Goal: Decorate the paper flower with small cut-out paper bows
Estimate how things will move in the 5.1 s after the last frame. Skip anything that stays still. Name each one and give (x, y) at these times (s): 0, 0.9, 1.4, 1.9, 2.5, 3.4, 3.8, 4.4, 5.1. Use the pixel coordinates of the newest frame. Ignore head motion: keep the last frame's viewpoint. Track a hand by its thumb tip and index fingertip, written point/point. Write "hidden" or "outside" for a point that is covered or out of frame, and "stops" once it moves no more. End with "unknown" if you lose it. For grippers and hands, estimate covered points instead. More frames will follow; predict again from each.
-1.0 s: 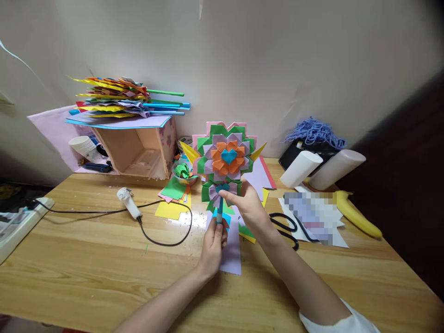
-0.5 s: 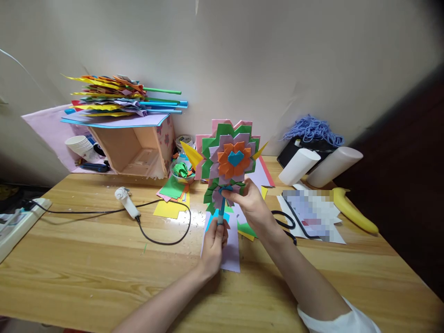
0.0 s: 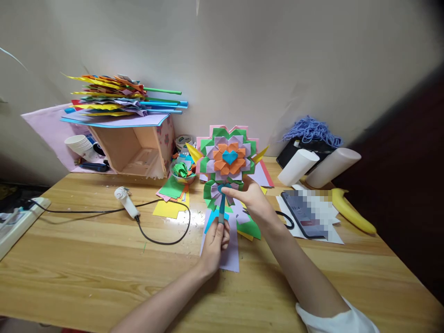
layered paper flower wand: (226, 170) (224, 170) (226, 169) (225, 168) (208, 159) (211, 151) (201, 151) (199, 153) (200, 137)
left hand: (222, 222)/(229, 230) (220, 219)/(227, 228) (221, 220)/(228, 228) (218, 219)/(224, 225) (206, 212)/(210, 205) (185, 194)/(196, 196) (201, 189)/(200, 196) (201, 193)/(201, 199) (210, 212)/(199, 180)
right hand: (222, 188)/(228, 182) (222, 187)/(226, 190) (223, 185)/(227, 188) (224, 189)/(225, 190) (200, 207)/(194, 205) (214, 197)/(213, 207) (211, 206)/(211, 219) (209, 210)/(208, 223) (216, 203)/(216, 208)

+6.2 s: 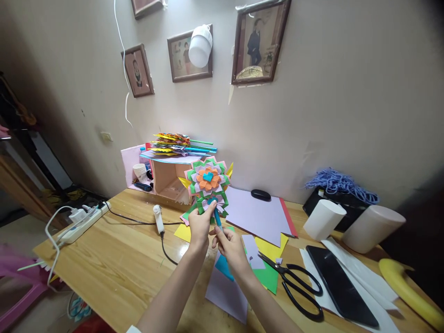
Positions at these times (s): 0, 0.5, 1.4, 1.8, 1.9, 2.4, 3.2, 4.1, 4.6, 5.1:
layered paper flower wand: (210, 188) (211, 187) (217, 185) (242, 178) (248, 175) (273, 178) (260, 166) (247, 200) stops
small blue paper sheet: (223, 266) (223, 266) (223, 266) (223, 266) (223, 266) (223, 266) (223, 266) (223, 266) (231, 257) (231, 250)
black scissors: (291, 281) (291, 281) (291, 281) (291, 281) (291, 281) (291, 281) (291, 281) (291, 281) (283, 268) (291, 278)
left hand: (217, 202)/(213, 209) (219, 200)/(216, 206) (223, 201)/(220, 207) (226, 215)/(223, 209) (217, 219)/(219, 221) (215, 243)/(207, 258) (222, 255)/(217, 276) (218, 262)/(221, 255) (227, 262)/(223, 242) (229, 245)/(228, 246)
right hand: (216, 225)/(211, 236) (217, 224)/(213, 236) (220, 223)/(214, 233) (238, 212)/(230, 222) (250, 206)/(241, 214) (267, 204)/(261, 207) (259, 191)/(258, 199) (266, 220)/(266, 217) (286, 272)/(284, 265) (294, 281)/(298, 278)

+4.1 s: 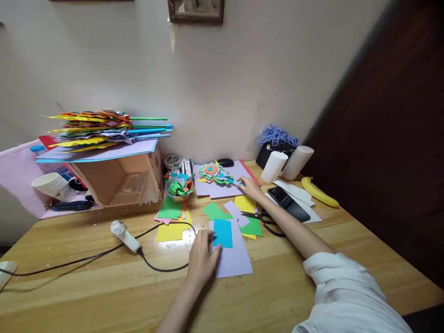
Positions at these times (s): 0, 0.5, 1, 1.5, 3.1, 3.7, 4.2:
small blue paper sheet: (223, 233) (225, 233) (223, 227) (245, 227) (220, 240) (214, 238) (214, 238)
black scissors: (264, 220) (261, 218) (267, 223) (275, 223) stops
black and green marker pen: hidden hidden hidden hidden hidden (217, 187) (265, 238)
left hand: (217, 245)/(217, 237) (223, 240)/(213, 224) (221, 224)/(219, 225) (220, 224)/(220, 233) (231, 264)/(224, 234) (200, 234)/(196, 219) (251, 263)/(248, 263)
right hand: (239, 185)/(237, 183) (265, 218)/(263, 215) (272, 222)/(273, 218) (252, 222)/(253, 225) (189, 180)/(186, 177) (228, 178)/(226, 179) (245, 243)/(247, 252)

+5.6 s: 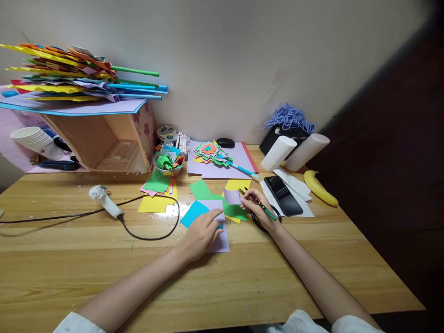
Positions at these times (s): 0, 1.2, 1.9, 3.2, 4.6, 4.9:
black and green marker pen: (260, 204) (250, 213) (251, 215) (250, 210) (247, 205) (247, 205)
small lavender paper strip: (233, 197) (215, 216) (216, 215) stops
green marker cap: (220, 227) (227, 239) stops
left hand: (219, 230)/(219, 229) (227, 239)/(225, 233) stops
right hand: (242, 199)/(247, 197) (230, 213)/(230, 213) (229, 215)/(230, 214) (230, 209)/(229, 207) (231, 213)/(230, 213) (231, 213)/(229, 213)

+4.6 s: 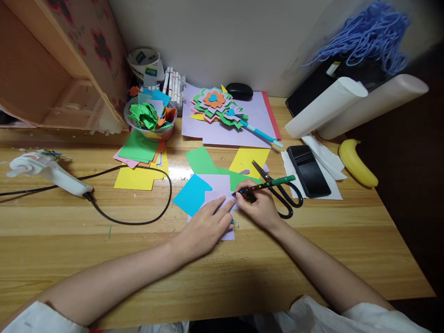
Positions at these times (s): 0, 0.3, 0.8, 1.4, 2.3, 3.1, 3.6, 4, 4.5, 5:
black and green marker pen: (264, 186) (264, 186) (264, 185) (265, 185) (264, 192) (274, 199) (267, 193) stops

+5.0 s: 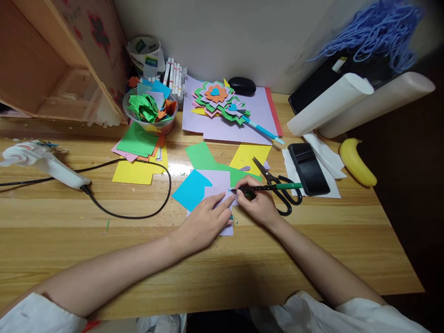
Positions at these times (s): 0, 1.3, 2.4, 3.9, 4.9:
black and green marker pen: (267, 188) (266, 187) (267, 187) (268, 188) (269, 201)
right hand: (238, 192)/(237, 193) (239, 191)/(239, 192) (239, 192)/(240, 194) (240, 192)/(241, 193) (243, 186)/(244, 179)

